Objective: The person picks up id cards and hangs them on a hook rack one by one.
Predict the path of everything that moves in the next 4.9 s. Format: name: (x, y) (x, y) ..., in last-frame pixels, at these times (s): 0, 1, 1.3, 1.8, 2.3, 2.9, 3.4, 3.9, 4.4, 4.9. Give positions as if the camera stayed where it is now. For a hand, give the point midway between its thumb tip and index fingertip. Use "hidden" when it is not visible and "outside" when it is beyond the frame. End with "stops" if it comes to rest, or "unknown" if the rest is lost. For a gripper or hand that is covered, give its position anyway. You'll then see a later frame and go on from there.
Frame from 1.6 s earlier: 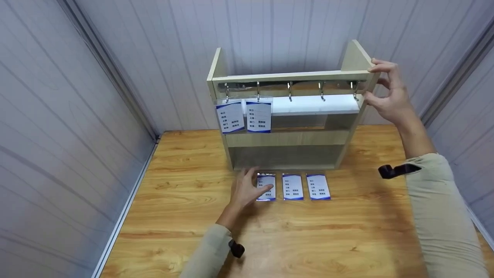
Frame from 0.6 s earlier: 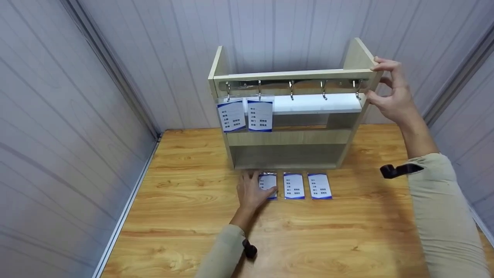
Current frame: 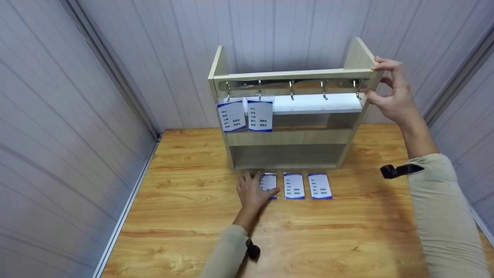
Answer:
blue and white ID card: (268, 185) (266, 185) (270, 184) (270, 184) (271, 186) (272, 184) (272, 181) (272, 178) (276, 173) (281, 166)
left hand: (268, 179) (268, 184) (269, 185) (269, 186) (269, 185) (270, 183) (270, 180) (270, 176) (275, 170) (280, 162)

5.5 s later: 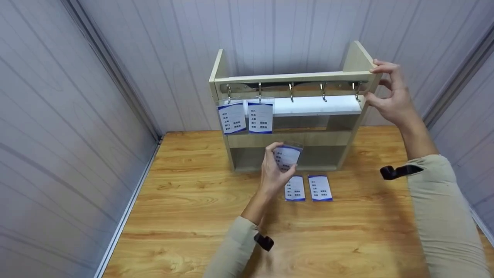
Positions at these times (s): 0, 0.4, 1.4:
blue and white ID card: (286, 157) (288, 149) (291, 129)
left hand: (285, 153) (288, 145) (289, 124)

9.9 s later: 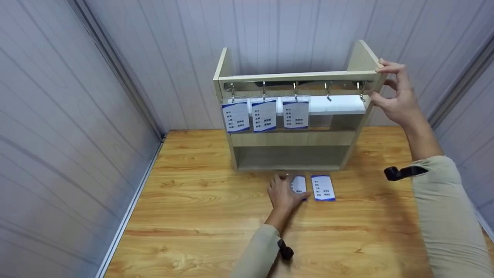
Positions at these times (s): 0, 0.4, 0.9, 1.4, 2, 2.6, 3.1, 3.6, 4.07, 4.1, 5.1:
blue and white ID card: (298, 187) (297, 187) (298, 187) (297, 186) (298, 186) (298, 183) (297, 180) (298, 177) (302, 171) (303, 171) (311, 157)
left hand: (300, 182) (298, 186) (297, 189) (297, 189) (298, 185) (297, 181) (295, 179) (295, 174) (299, 169) (300, 168) (308, 155)

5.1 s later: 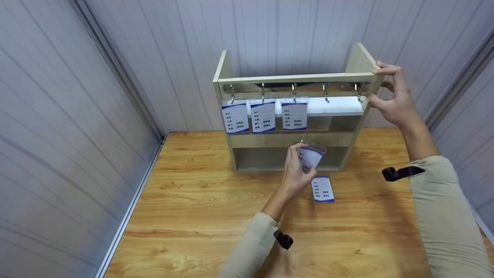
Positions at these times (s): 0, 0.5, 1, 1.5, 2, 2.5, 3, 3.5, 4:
blue and white ID card: (310, 158) (315, 152) (319, 141) (323, 132) (324, 124) (326, 122) (325, 120) stops
left hand: (307, 156) (313, 148) (317, 138) (320, 129) (322, 120) (324, 117) (324, 115) (323, 113) (321, 112)

